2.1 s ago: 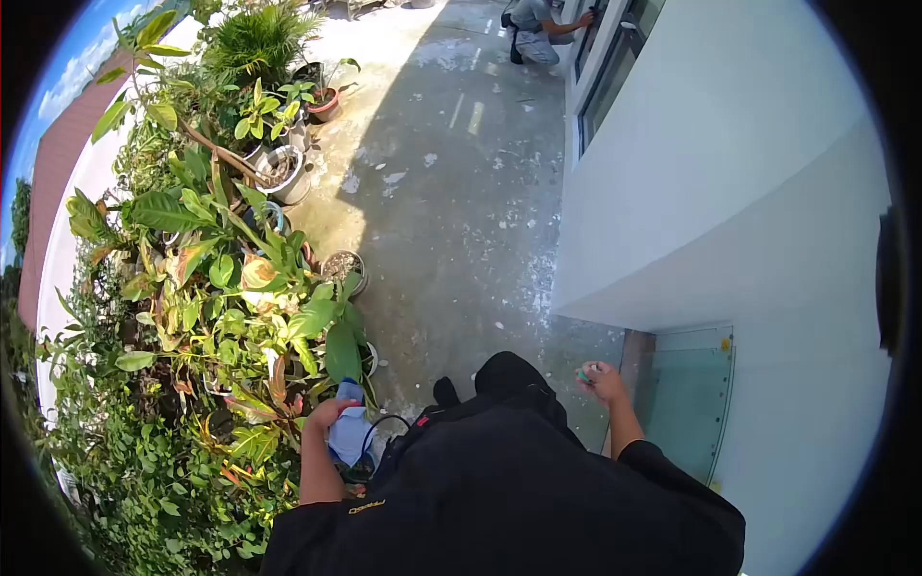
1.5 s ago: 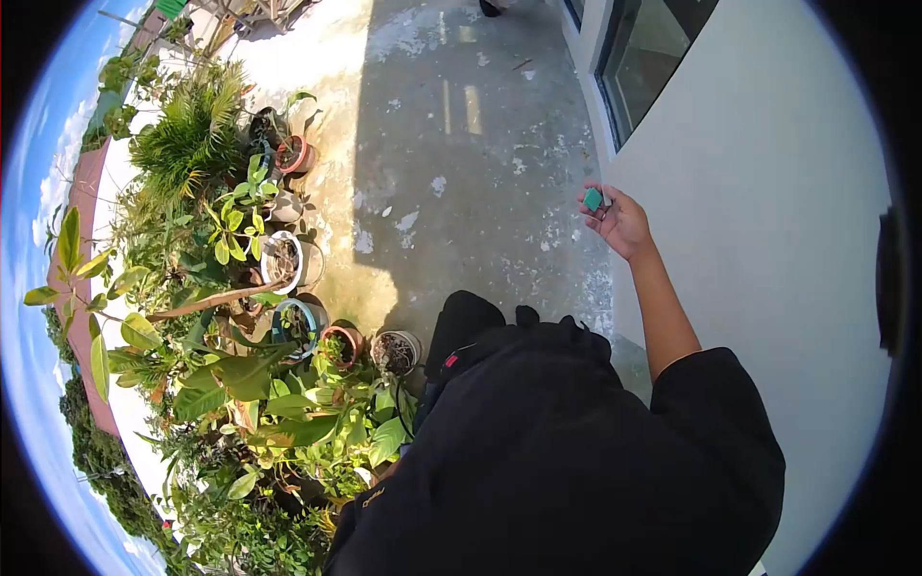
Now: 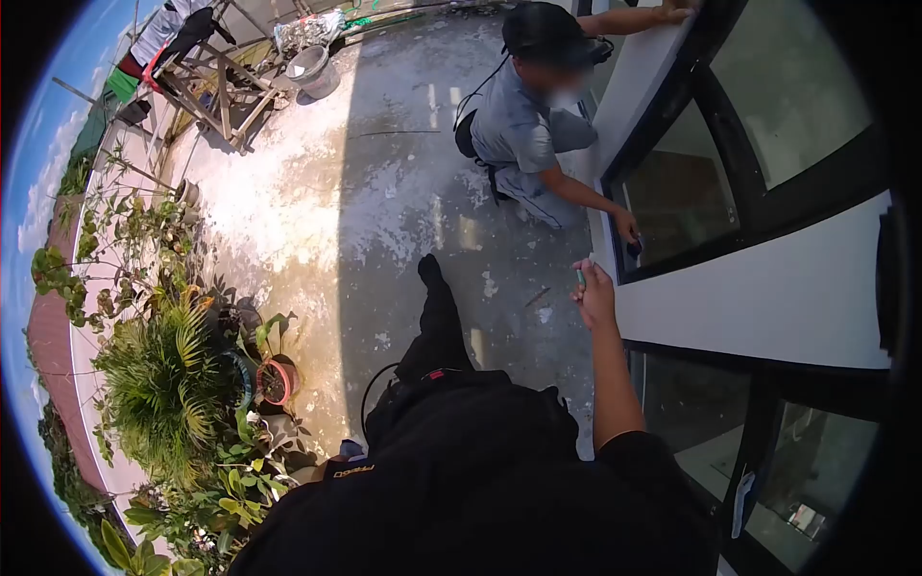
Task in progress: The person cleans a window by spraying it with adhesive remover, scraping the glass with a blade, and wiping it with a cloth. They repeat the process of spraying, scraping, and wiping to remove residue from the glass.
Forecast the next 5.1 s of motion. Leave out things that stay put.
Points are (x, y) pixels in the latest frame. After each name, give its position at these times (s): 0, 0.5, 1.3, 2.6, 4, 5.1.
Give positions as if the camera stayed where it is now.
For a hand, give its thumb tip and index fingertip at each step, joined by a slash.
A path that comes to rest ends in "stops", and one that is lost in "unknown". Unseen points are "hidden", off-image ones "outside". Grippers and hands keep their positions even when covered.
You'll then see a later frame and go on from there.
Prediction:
blue, grey and red cloth: (349, 452) (342, 138) outside outside outside outside
green plastic scraper: (581, 275) (426, 128) outside (576, 63) outside outside
left hand: (365, 458)/(360, 462) (340, 137)/(346, 136) outside outside outside outside
right hand: (588, 263)/(577, 271) (424, 118)/(421, 131) outside (574, 60)/(574, 66) outside outside

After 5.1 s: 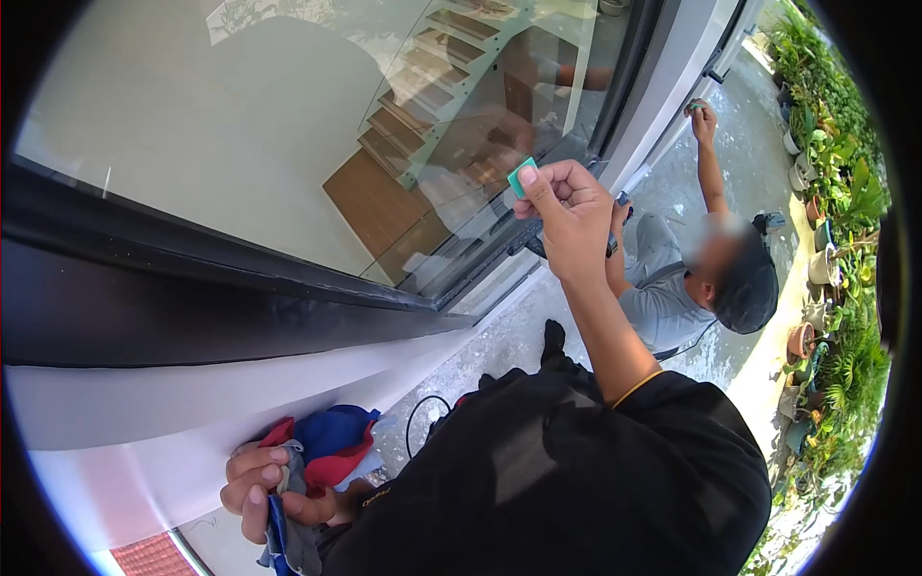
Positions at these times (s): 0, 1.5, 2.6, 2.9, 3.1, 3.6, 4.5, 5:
blue, grey and red cloth: (314, 458) (314, 484) (335, 463) (332, 462) (333, 462) (333, 463) (329, 481) (330, 489)
green plastic scraper: (523, 177) (599, 162) (585, 124) (584, 123) (587, 125) (589, 127) (609, 115) (611, 107)
small metal blade: (282, 480) (277, 484) (284, 496) (286, 497) (286, 501) (288, 496) (289, 506) (288, 509)
left hand: (285, 500)/(251, 490) (269, 499)/(244, 488) (280, 513)/(254, 490) (279, 515)/(251, 492) (279, 516)/(250, 495) (284, 513)/(256, 491) (286, 525)/(258, 502) (283, 530)/(257, 505)
right hand: (529, 165)/(532, 178) (616, 160)/(605, 153) (589, 116)/(591, 128) (591, 120)/(592, 132) (594, 117)/(595, 128) (600, 121)/(601, 136) (617, 109)/(624, 126) (614, 106)/(621, 122)

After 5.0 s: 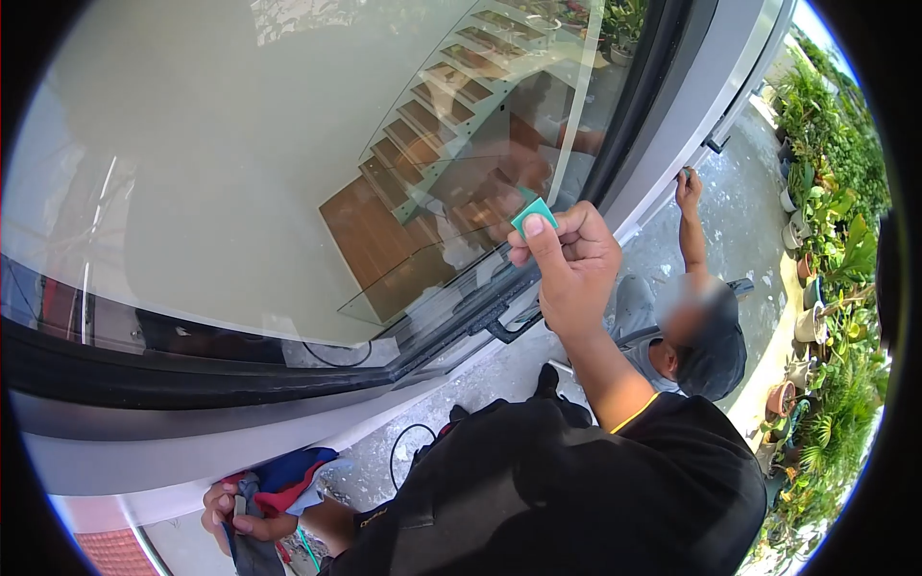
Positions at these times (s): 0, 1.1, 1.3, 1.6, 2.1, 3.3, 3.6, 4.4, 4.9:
blue, grey and red cloth: (274, 497) (450, 415) (416, 437) (311, 484) (313, 453) (316, 446) (314, 449) stops
green plastic scraper: (533, 219) (455, 363) (397, 387) (248, 478) (246, 471) stops
small metal blade: (241, 505) (475, 391) (485, 360) (504, 227) (507, 216) (507, 208) (522, 221) (552, 243) (516, 218)
left hand: (234, 519)/(218, 499) (462, 388)/(461, 367) (413, 419)/(408, 392) (273, 499)/(254, 471) (268, 490)/(244, 460) (268, 488)/(244, 459) stops
right hand: (533, 220)/(542, 232) (479, 407)/(480, 383) (492, 363)/(490, 344) (514, 238)/(506, 229) (513, 219)/(514, 223) (515, 209)/(517, 215) (524, 219)/(520, 218) (559, 250)/(561, 241) (521, 228)/(526, 218)

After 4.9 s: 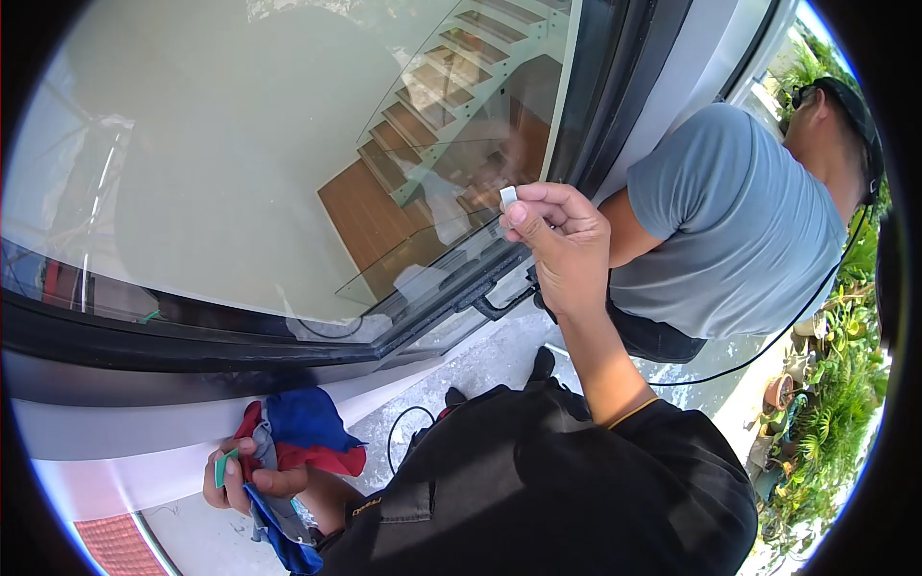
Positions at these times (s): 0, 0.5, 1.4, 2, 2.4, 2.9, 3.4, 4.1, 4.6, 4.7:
small metal blade: (509, 197) (501, 190) (513, 187) (511, 188) (506, 181) (504, 178) (525, 161) (529, 153) (531, 157) (529, 163)
right hand: (514, 208)/(521, 198) (506, 192)/(509, 191) (513, 196)/(522, 183) (524, 193)/(518, 180) (512, 189)/(516, 191) (509, 188)/(517, 193) (532, 162)/(536, 172) (537, 157)/(544, 171) stops

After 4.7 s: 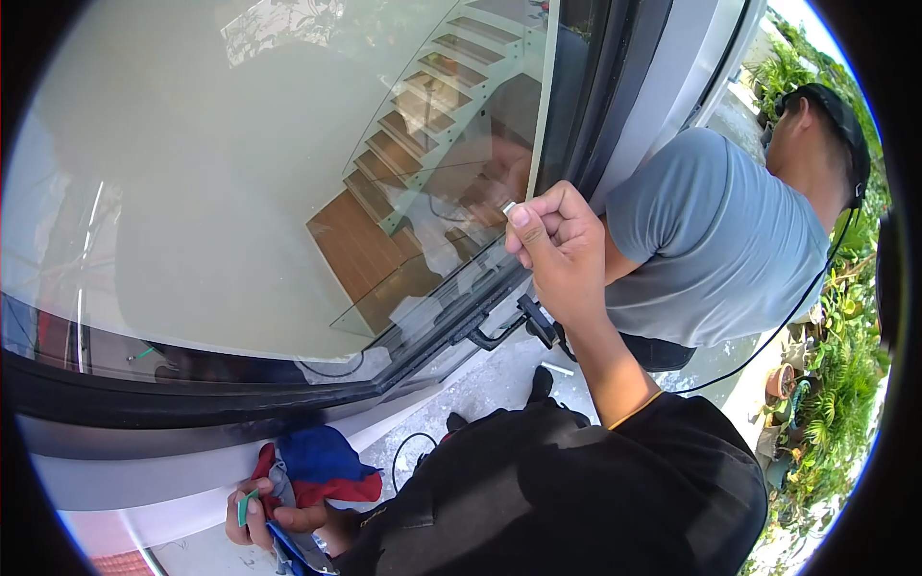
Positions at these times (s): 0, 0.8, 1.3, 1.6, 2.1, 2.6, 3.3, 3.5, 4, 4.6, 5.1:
blue, grey and red cloth: (308, 478) (312, 485) (314, 499) (309, 507) (311, 502) (308, 518) (391, 517) (319, 511) (418, 415) (436, 401) (424, 422)
green plastic scraper: (246, 507) (247, 507) (249, 505) (249, 508) (251, 503) (254, 503) (335, 476) (311, 421) (435, 393) (429, 389) (422, 386)
small metal blade: (510, 209) (520, 205) (531, 183) (523, 177) (521, 178) (335, 207) (524, 369) (532, 367) (568, 379) (539, 382) (560, 346)
small blue and red rag: hidden hidden hidden hidden hidden hidden hidden (509, 442) (525, 349) stops
left hand: (272, 518)/(243, 497) (274, 514)/(246, 493) (273, 510)/(246, 492) (274, 511)/(247, 493) (277, 507)/(251, 489) (280, 498)/(254, 490) (365, 476)/(341, 458) (369, 444)/(354, 421) (417, 408)/(420, 390) (427, 392)/(435, 379) (432, 425)/(425, 392)
right hand: (515, 202)/(525, 213) (527, 197)/(531, 210) (546, 177)/(537, 184) (539, 184)/(530, 186) (538, 183)/(534, 196) (362, 217)/(384, 229) (532, 364)/(532, 366) (521, 377)/(520, 379) (566, 379)/(567, 381) (546, 381)/(545, 380) (534, 351)/(557, 316)

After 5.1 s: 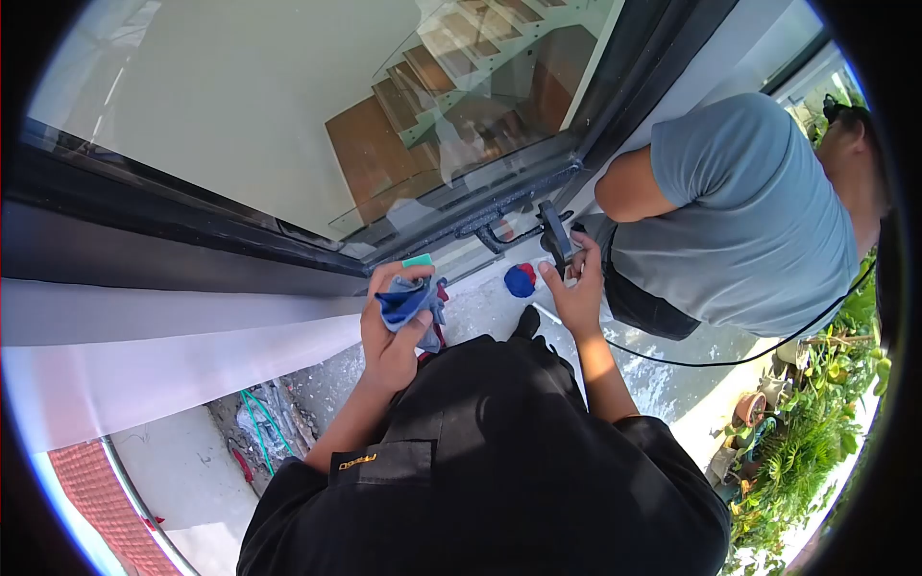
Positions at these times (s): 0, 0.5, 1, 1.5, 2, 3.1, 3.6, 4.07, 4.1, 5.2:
blue, grey and red cloth: (411, 305) outside hidden (487, 314) (200, 369) (202, 365) (208, 377) (213, 381) (211, 383) (200, 381)
green plastic scraper: (418, 262) hidden (566, 15) (491, 252) (144, 415) (149, 419) (152, 422) (162, 435) (160, 435) (149, 422)
small metal blade: (571, 269) (581, 269) (595, 296) (640, 172) (534, 87) (547, 32) (553, 31) (512, 62) (509, 62) (535, 28)
right hand: (542, 267)/(574, 238) (559, 269)/(582, 255) (603, 293)/(591, 295) (634, 168)/(634, 150) (549, 86)/(537, 97) (561, 23)/(562, 61) (564, 25)/(570, 63) (525, 55)/(534, 92) (524, 51)/(534, 90) (542, 35)/(552, 84)

